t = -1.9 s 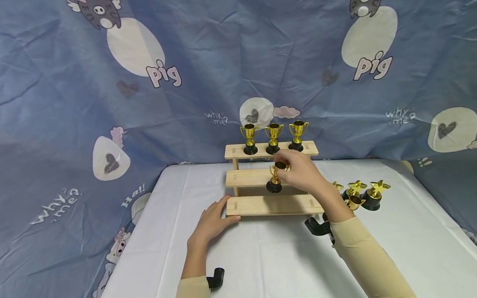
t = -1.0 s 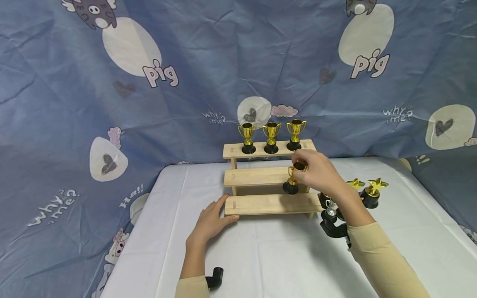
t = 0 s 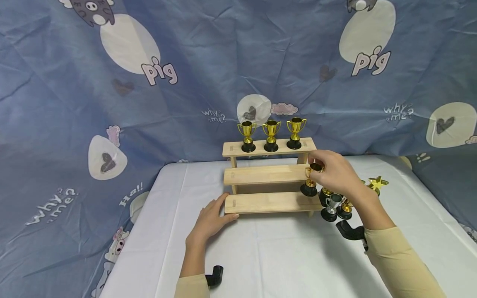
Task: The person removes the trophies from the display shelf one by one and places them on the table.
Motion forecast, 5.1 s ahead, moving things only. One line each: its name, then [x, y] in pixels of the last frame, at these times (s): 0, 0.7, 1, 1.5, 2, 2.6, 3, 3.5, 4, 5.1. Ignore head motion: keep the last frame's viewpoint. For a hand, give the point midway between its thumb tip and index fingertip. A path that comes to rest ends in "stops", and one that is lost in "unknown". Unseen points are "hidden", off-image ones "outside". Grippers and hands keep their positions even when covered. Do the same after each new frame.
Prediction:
small bronze cup trophy: [312, 180] [328, 180] [335, 181] [350, 180] [358, 182] [371, 183] [377, 184] [380, 186] [375, 195] [366, 204]
right hand: [307, 170] [321, 170] [329, 170] [342, 169] [351, 170] [364, 171] [370, 172] [373, 174] [368, 184] [361, 195]

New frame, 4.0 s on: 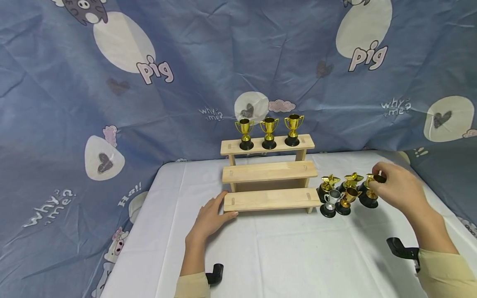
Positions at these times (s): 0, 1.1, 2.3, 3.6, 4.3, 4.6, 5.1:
small bronze cup trophy: [373, 191] [364, 200] stops
right hand: [366, 180] [360, 191] [359, 192] [352, 177] [338, 170] [334, 166] [326, 161]

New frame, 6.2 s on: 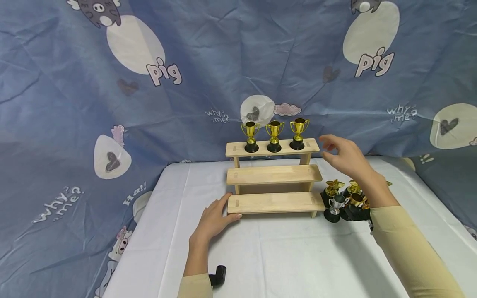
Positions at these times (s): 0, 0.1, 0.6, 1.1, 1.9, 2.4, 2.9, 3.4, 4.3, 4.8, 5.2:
small gold cup trophy: [298, 133] [298, 133] [298, 133] [298, 133] [298, 133] [299, 134] [299, 135] [303, 138] [310, 147] [314, 152] [316, 160]
right hand: [316, 145] [314, 144] [308, 133] [302, 126] [295, 121] [292, 124] [294, 124] [296, 127] [303, 136] [307, 142] [308, 149]

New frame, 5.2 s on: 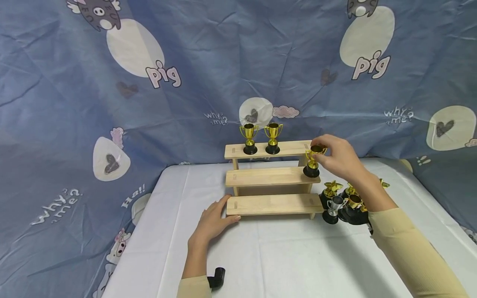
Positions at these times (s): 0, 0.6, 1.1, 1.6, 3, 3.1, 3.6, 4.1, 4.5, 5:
small gold cup trophy: [314, 161] [316, 172] [319, 181] [324, 188] [325, 204] [326, 205] [334, 212] [339, 217] [341, 220] [343, 222]
right hand: [306, 150] [309, 160] [312, 169] [317, 176] [318, 196] [320, 197] [325, 203] [330, 208] [333, 211] [335, 214]

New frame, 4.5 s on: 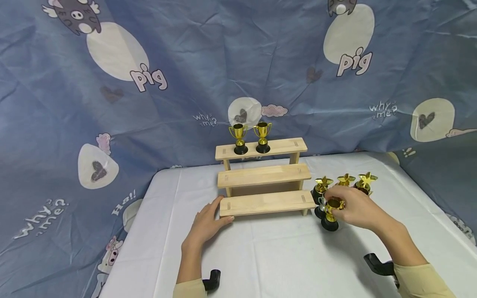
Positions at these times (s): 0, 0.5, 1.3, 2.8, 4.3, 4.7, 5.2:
right hand: [323, 207] [326, 210] [323, 209] [312, 190] [282, 161] [279, 157] [274, 149]

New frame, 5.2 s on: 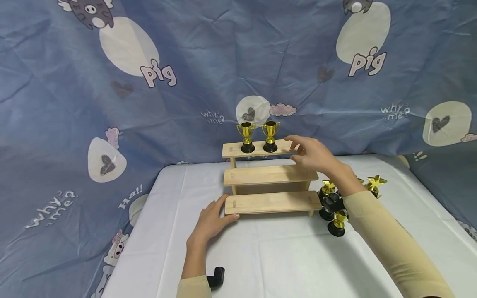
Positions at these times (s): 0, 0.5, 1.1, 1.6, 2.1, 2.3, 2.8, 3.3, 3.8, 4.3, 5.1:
small gold cup trophy: [271, 137] [271, 137] [271, 137] [271, 137] [271, 137] [272, 137] [278, 140] [284, 143] [291, 149] [299, 161] [311, 173]
right hand: [282, 149] [281, 140] [277, 132] [265, 126] [263, 126] [265, 126] [269, 130] [277, 134] [284, 139] [290, 152] [303, 163]

